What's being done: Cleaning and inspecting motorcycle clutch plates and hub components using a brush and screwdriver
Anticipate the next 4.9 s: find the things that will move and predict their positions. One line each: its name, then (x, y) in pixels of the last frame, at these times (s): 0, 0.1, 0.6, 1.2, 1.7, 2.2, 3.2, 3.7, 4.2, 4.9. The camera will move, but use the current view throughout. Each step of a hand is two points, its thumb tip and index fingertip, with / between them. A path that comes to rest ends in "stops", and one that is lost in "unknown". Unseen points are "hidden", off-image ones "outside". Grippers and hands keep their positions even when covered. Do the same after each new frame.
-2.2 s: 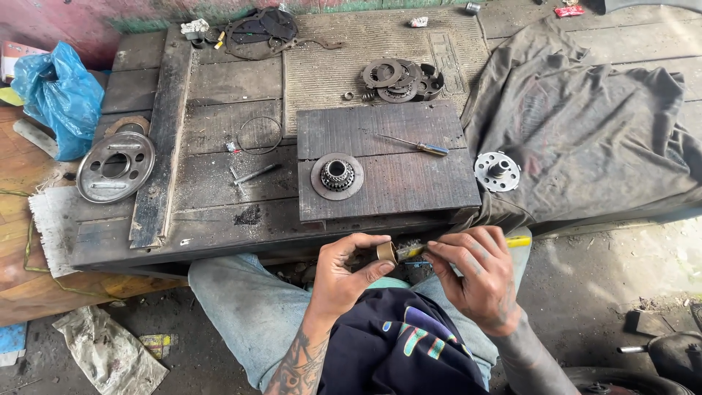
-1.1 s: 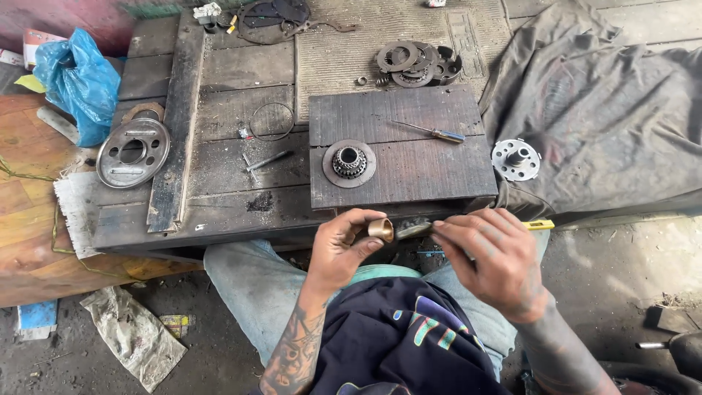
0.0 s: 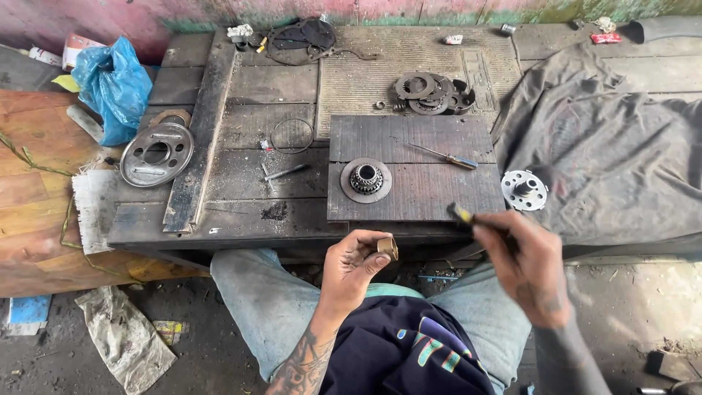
short bronze bushing: (387, 248) (391, 247) (388, 254) (341, 225) (339, 181) (362, 169) (365, 169) (367, 169) (369, 172) (373, 175)
yellow-handled wire brush: (478, 223) (448, 253) (456, 229) (421, 171) (400, 160) (412, 163) stops
left hand: (393, 258)/(393, 238) (396, 257)/(393, 236) (388, 257)/(394, 239) (342, 238)/(337, 208) (349, 192)/(337, 169) (367, 180)/(356, 156) (374, 198)/(354, 149) stops
right hand: (478, 228)/(475, 222) (449, 263)/(447, 255) (454, 235)/(450, 230) (417, 178)/(415, 167) (381, 161)/(381, 154) (362, 176)/(363, 159) (368, 175)/(366, 165) (370, 183)/(364, 149) (374, 200)/(374, 177) (375, 193)/(377, 185)

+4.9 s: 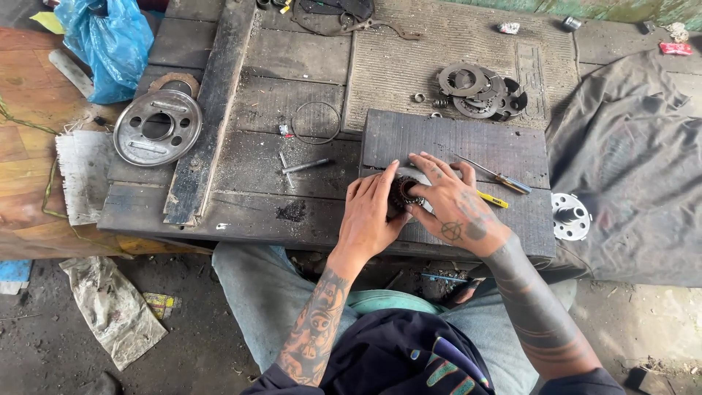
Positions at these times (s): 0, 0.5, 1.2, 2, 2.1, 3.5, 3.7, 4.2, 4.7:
yellow-handled wire brush: (463, 187) (463, 187) (463, 187) (463, 187) (463, 187) (472, 186) (467, 186) (499, 195) (473, 256)
clutch gear hub with round flange: (407, 192) (407, 193) (404, 192) (403, 194) (401, 195) (410, 186) (370, 181) (379, 226) (392, 243)
left hand: (407, 213)/(395, 161) (406, 215)/(395, 165) (407, 215)/(395, 162) (406, 217)/(396, 164) (408, 216)/(395, 165) (416, 201)/(400, 164) (346, 187)/(357, 164) (351, 211)/(370, 198) (386, 225)/(389, 234)
right hand: (412, 211)/(414, 201) (407, 210)/(415, 196) (410, 201)/(412, 197) (411, 197)/(417, 197) (410, 194)/(412, 191) (477, 198)/(489, 185) (470, 200)/(482, 183) (515, 206)/(508, 196) (475, 252)/(478, 250)

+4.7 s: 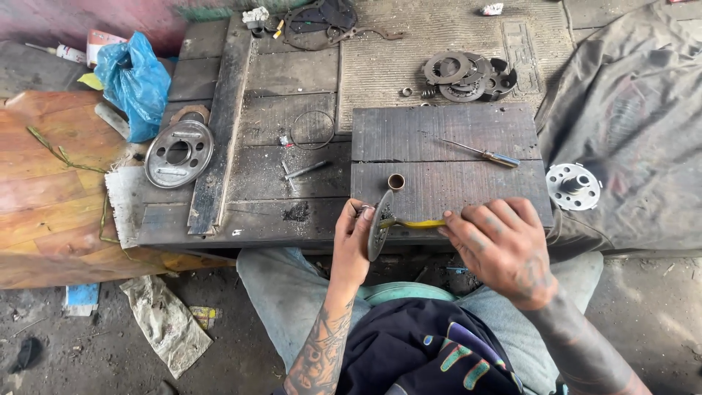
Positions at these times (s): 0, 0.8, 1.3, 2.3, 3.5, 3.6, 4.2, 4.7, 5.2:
yellow-handled wire brush: (437, 223) (442, 241) (457, 242) (457, 248) (451, 244) (456, 238) (459, 253) (479, 261) (473, 264)
clutch gear hub with round flange: (377, 225) (385, 233) (394, 235) (407, 238) (397, 248) (391, 247) (405, 259) (409, 262) (421, 267)
left hand: (370, 209)/(376, 217) (386, 230)/(384, 222) (369, 220)/(387, 223) (410, 261)/(399, 213) (401, 267)/(394, 233) (396, 270)/(389, 236) (404, 282)/(401, 239) (404, 284)/(405, 238) (417, 289)/(418, 246)
right hand: (444, 220)/(446, 218) (447, 242)/(450, 242) (461, 241)/(461, 238) (455, 255)/(461, 242) (458, 246)/(459, 243) (467, 241)/(469, 235) (453, 258)/(455, 244) (477, 264)/(483, 252) (470, 270)/(475, 257)

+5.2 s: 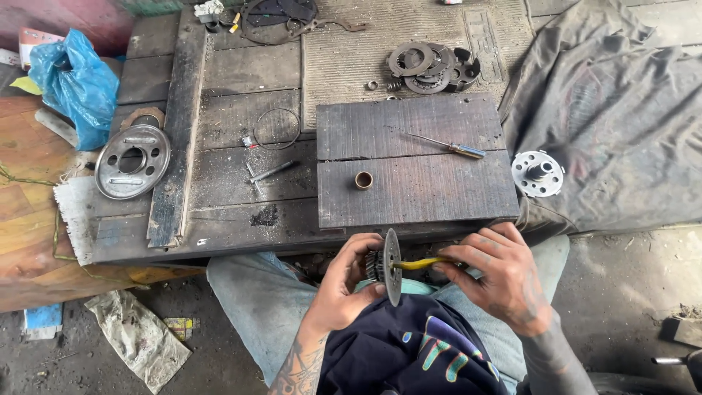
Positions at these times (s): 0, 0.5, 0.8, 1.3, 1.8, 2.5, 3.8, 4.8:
short bronze bushing: (363, 180) (363, 180) (363, 180) (363, 180) (363, 180) (363, 180) (363, 180) (573, 169)
yellow-handled wire brush: (440, 260) (445, 252) (430, 257) (440, 243) (429, 253) (448, 255) (424, 183) (399, 151)
clutch gear hub with round flange: (388, 267) (372, 254) (379, 259) (374, 248) (389, 252) (403, 246) (307, 228) (433, 200)
left hand: (385, 289)/(384, 246) (375, 279)/(368, 236) (381, 284)/(376, 243) (373, 276)/(371, 232) (391, 282)/(386, 236) (399, 275)/(402, 230) (321, 248)/(302, 207) (427, 224)/(433, 189)
right hand: (436, 266)/(441, 253) (450, 256)/(459, 248) (431, 262)/(438, 249) (453, 246)/(460, 235) (428, 256)/(433, 244) (444, 256)/(449, 246) (437, 187)/(435, 179) (575, 182)/(576, 158)

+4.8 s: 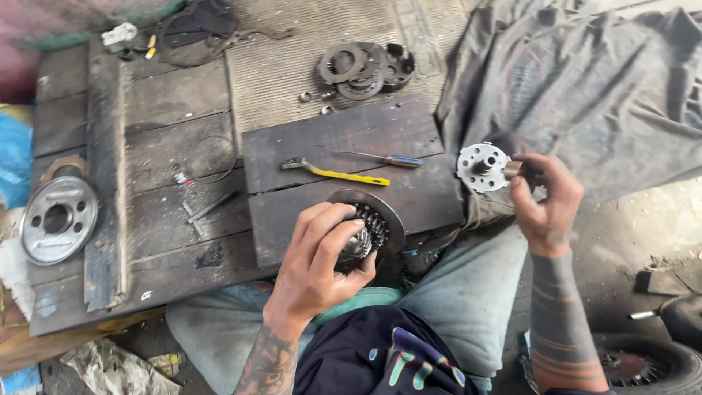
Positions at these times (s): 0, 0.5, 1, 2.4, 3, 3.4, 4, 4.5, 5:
short bronze bushing: (513, 170) (543, 142) (538, 146) (533, 169) stops
yellow-handled wire brush: (335, 173) (335, 173) (335, 173) (330, 193) (379, 168) (351, 186) (359, 186) (352, 198) (363, 190)
clutch gear hub with round flange: (366, 228) (338, 246) (314, 256) (300, 223) (316, 223) (297, 227) (301, 232) (296, 235) (298, 223)
left hand: (367, 251)/(361, 221) (351, 270)/(328, 225) (329, 279)/(300, 235) (324, 236)/(301, 195) (321, 225)/(325, 204) (308, 224)/(305, 205) (309, 226)/(308, 221) (308, 227)/(306, 223) (302, 229)/(301, 229)
right hand: (518, 182)/(516, 157) (540, 153)/(545, 136) (543, 143)/(543, 139) (336, 191)/(334, 201) (373, 150)/(396, 158) (343, 171)/(363, 174) (353, 171)/(369, 176) (341, 185)/(362, 184) (352, 177)/(374, 179)

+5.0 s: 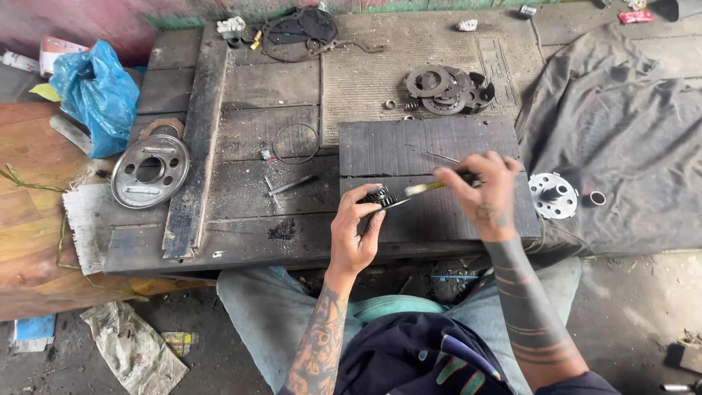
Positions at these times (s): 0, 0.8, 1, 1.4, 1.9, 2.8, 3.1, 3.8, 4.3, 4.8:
yellow-handled wire brush: (444, 182) (432, 191) (433, 180) (450, 169) (406, 196) (451, 170) (450, 175) (433, 179) (419, 196) (427, 186)
clutch gear hub with round flange: (381, 202) (367, 206) (373, 208) (370, 205) (365, 210) (384, 196) (378, 195) (375, 206) (374, 208) (368, 203)
left hand: (383, 209)/(383, 208) (366, 214)/(361, 219) (381, 214)/(376, 218) (377, 210)/(373, 213) (376, 212)/(376, 195) (380, 200)/(381, 198) (373, 203)/(371, 202) (378, 210)/(386, 199) (388, 208)/(387, 201) (375, 207)/(373, 206)
right hand: (434, 169)/(452, 176) (426, 173)/(441, 183) (420, 168)/(443, 176) (442, 152)/(471, 161) (394, 178)/(416, 189) (445, 155)/(463, 166) (444, 160)/(456, 172) (427, 163)/(441, 176) (414, 185)/(429, 191) (422, 174)/(442, 178)

